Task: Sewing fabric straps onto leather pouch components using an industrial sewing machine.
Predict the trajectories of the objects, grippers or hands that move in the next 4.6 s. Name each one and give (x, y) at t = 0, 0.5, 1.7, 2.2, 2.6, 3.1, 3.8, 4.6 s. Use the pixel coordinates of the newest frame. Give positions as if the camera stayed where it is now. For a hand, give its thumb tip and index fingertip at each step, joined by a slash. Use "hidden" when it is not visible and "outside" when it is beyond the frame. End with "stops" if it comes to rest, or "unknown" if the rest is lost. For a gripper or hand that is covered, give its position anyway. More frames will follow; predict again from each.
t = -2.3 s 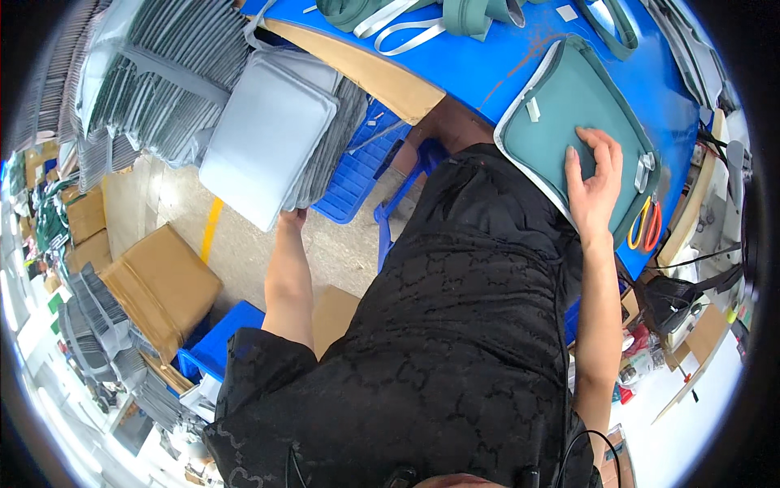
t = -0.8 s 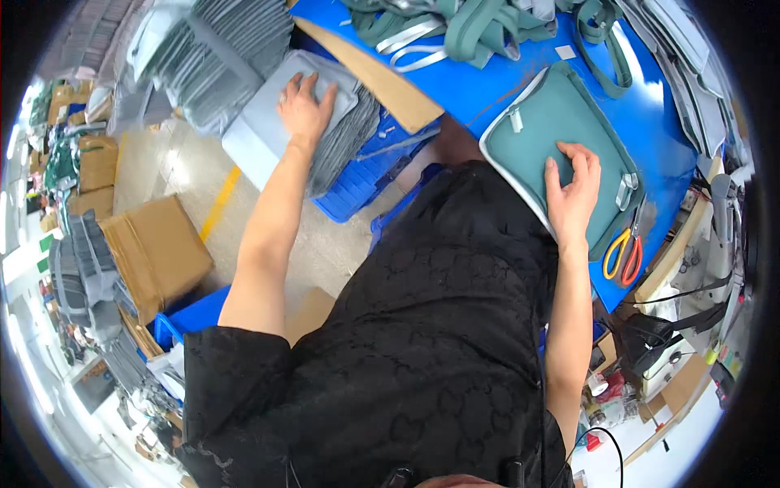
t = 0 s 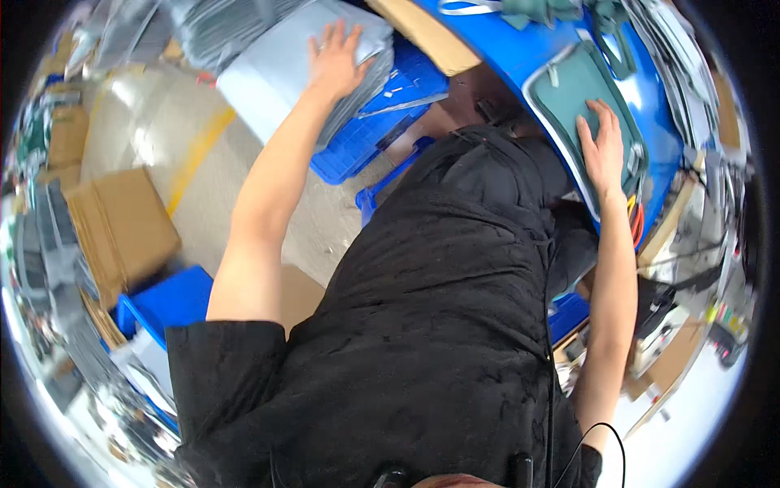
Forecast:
grey lined pouch panel: hidden hidden hidden hidden hidden hidden (417, 136) (625, 202)
small stack of grey panels: (292, 73) (309, 55) (315, 58) stops
left hand: (370, 58)/(357, 25) (339, 55)/(329, 19) (415, 109)/(415, 98) (424, 143)/(420, 137) (419, 154)/(415, 151) (413, 118)/(416, 118) (348, 118)/(364, 108) (600, 160)/(603, 147)
right hand: (582, 117)/(592, 103) (589, 130)/(599, 110) (605, 118)/(615, 103) (589, 142)/(600, 119) (589, 146)/(599, 127) (590, 137)/(600, 114) (596, 151)/(616, 127) (634, 241)/(642, 223)

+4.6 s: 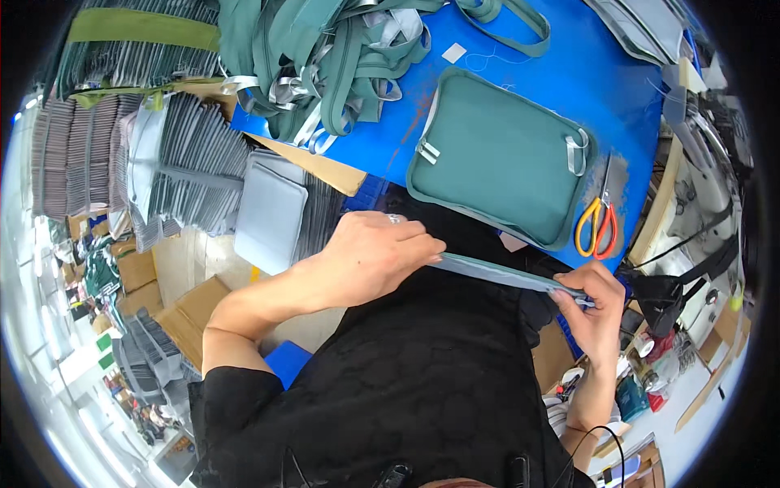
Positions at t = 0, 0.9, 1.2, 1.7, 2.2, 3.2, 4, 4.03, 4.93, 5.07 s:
green zippered pouch piece: (500, 156) (515, 107) (556, 148) (575, 171) hidden hidden hidden hidden (624, 153) (620, 156)
grey lined pouch panel: (502, 273) (516, 180) (562, 212) (580, 225) (593, 209) (616, 128) (600, 85) (600, 82) (676, 101) (674, 90)
left hand: (436, 262)/(435, 249) (465, 86)/(461, 78) (517, 131)/(527, 118) (551, 147)/(560, 136) (610, 88)/(606, 79) (663, 46)/(664, 42) (646, 17)/(657, 13) (647, 16)/(658, 13) (664, 153)/(678, 165) (662, 159)/(674, 170)
right hand: (551, 291)/(557, 270) (570, 154)/(569, 152) (610, 215)/(619, 210) (623, 237)/(643, 249) (628, 233)/(629, 228) (675, 156)/(657, 155) (686, 129)/(666, 115) (686, 127)/(666, 113) (665, 155)/(661, 150) (661, 158)/(657, 148)

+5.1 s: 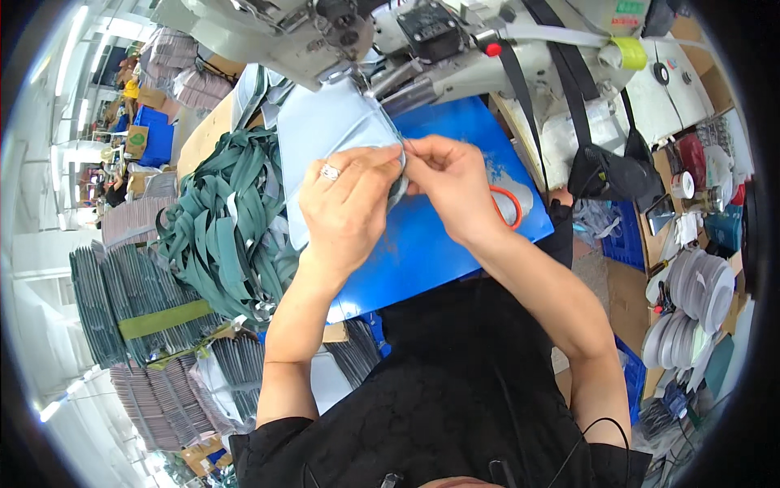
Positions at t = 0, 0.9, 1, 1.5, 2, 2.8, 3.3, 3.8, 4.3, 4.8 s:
green zippered pouch piece: (397, 185) (366, 158) (365, 159) (372, 161) (334, 146) (369, 142) (353, 177) (357, 174) (409, 195) (400, 178)
grey lined pouch panel: (331, 132) (312, 127) (304, 125) (324, 129) (299, 126) (309, 130) (323, 112) (281, 107) (301, 150) (318, 130)
left hand: (381, 171)/(387, 167) (357, 143)/(350, 124) (352, 135)/(353, 123) (321, 102)/(334, 87) (342, 193)/(345, 188) (375, 163)/(366, 125) (288, 142)/(340, 110) (304, 141)/(336, 111) (358, 163)/(354, 129) (376, 159)/(368, 127)
right hand: (399, 156)/(393, 153) (369, 108)/(373, 114) (370, 107)/(376, 113) (375, 106)/(381, 114) (376, 112)/(377, 117) (377, 134)/(372, 123) (378, 135)/(372, 121) (380, 128)/(376, 118) (394, 143)/(386, 120) (411, 176)/(397, 137)

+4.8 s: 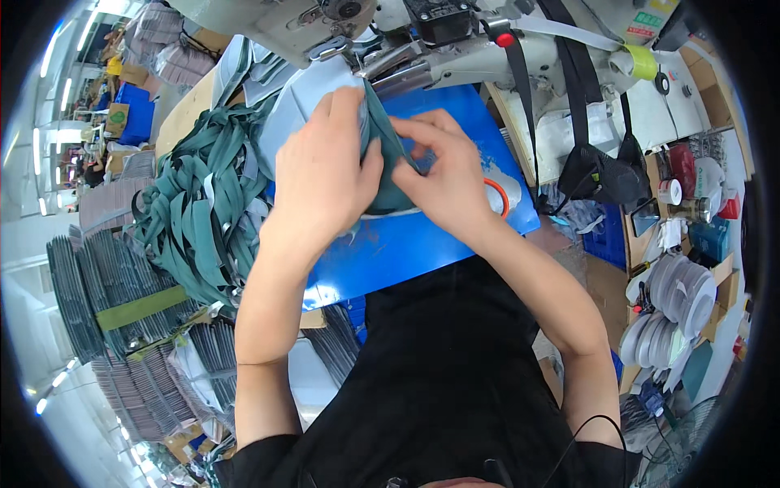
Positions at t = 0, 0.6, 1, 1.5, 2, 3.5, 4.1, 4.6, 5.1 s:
green zippered pouch piece: (388, 165) (377, 145) (370, 133) (340, 122) (351, 166) (428, 212) (416, 159) (390, 143) (366, 129)
grey lined pouch panel: (302, 110) (305, 136) (299, 94) (298, 127) (321, 107) (309, 161) (352, 187) (315, 143) (275, 94)
left hand: (363, 144)/(357, 109) (382, 160)/(387, 151) (360, 124)/(363, 116) (339, 172)/(358, 130) (321, 156)/(328, 95) (384, 140)/(373, 107) (433, 260)/(434, 251) (396, 198)/(397, 183) (337, 127)/(351, 103)
right hand: (400, 164)/(387, 121) (391, 158)/(380, 137) (367, 98)/(364, 96) (359, 97)/(368, 92) (369, 124)/(361, 106) (395, 151)/(385, 126) (444, 244)/(432, 222) (404, 180)/(396, 167) (367, 104)/(362, 101)

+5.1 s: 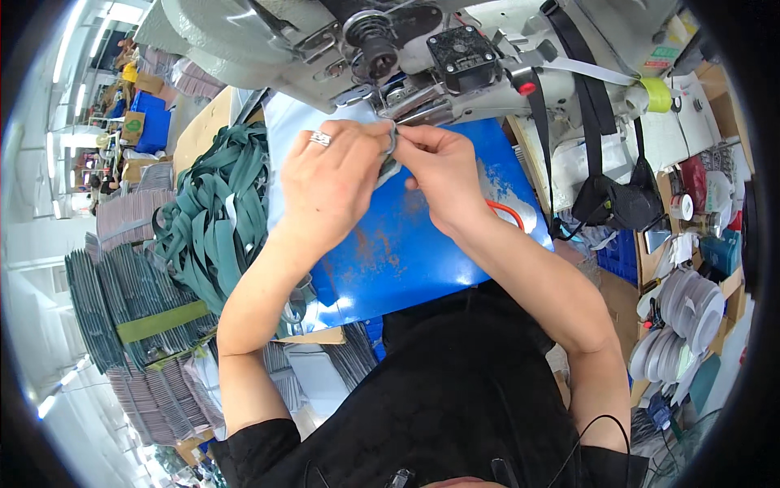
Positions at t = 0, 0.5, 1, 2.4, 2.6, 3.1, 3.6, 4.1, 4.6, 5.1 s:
green zippered pouch piece: (389, 165) (342, 198) (341, 199) (425, 191) (434, 195) (399, 179) (365, 164) (356, 177) (362, 170) (286, 315)
grey lined pouch panel: (299, 128) (304, 127) (322, 132) (348, 166) (352, 189) (302, 165) (328, 130) (288, 140) (248, 137) (255, 179)
left hand: (361, 163)/(375, 141) (301, 184)/(349, 142) (295, 179)/(347, 150) (409, 202)/(391, 144) (416, 237)/(416, 204) (386, 185)/(393, 172) (334, 166)/(347, 118) (323, 177)/(369, 136) (322, 168)/(365, 136) (357, 163)/(349, 147)
right hand: (389, 140)/(385, 135) (375, 147)/(385, 135) (399, 164)/(394, 137) (442, 213)/(433, 183) (442, 222)/(434, 202) (400, 169)/(392, 151) (381, 137)/(383, 133) (380, 152)/(389, 132) (388, 146)/(388, 131) (388, 137)/(390, 134)

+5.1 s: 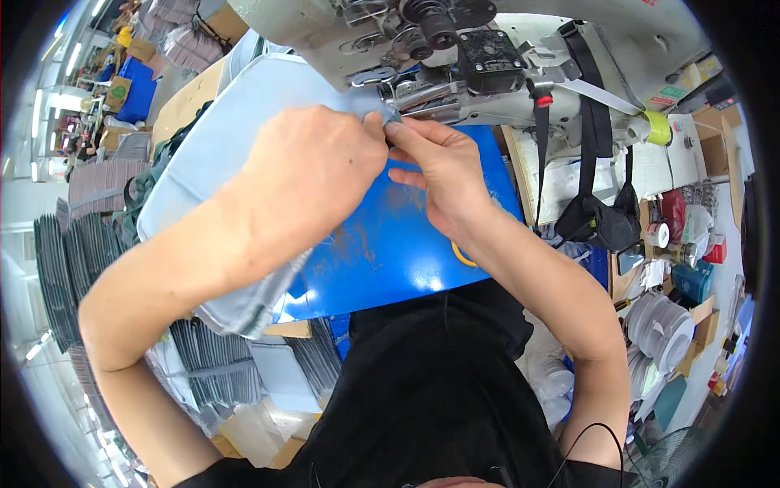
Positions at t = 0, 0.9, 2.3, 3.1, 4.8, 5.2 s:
green zippered pouch piece: (262, 305) hidden hidden hidden (370, 242) (363, 234)
grey lined pouch panel: (244, 152) (343, 204) (338, 192) (337, 194) (320, 183) (309, 176)
scissors with yellow and red handles: (463, 254) (463, 254) (463, 254) (463, 254) (469, 221) (456, 222)
left hand: (358, 149)/(350, 131) (407, 156)/(397, 136) (258, 178)/(246, 149) (272, 220)/(253, 187) (288, 225)/(273, 202) (276, 216)/(262, 194)
right hand: (390, 128)/(390, 126) (409, 129)/(401, 125) (540, 99)/(512, 103) (422, 195)/(401, 169) (495, 257)/(500, 229) (450, 250)/(454, 204)

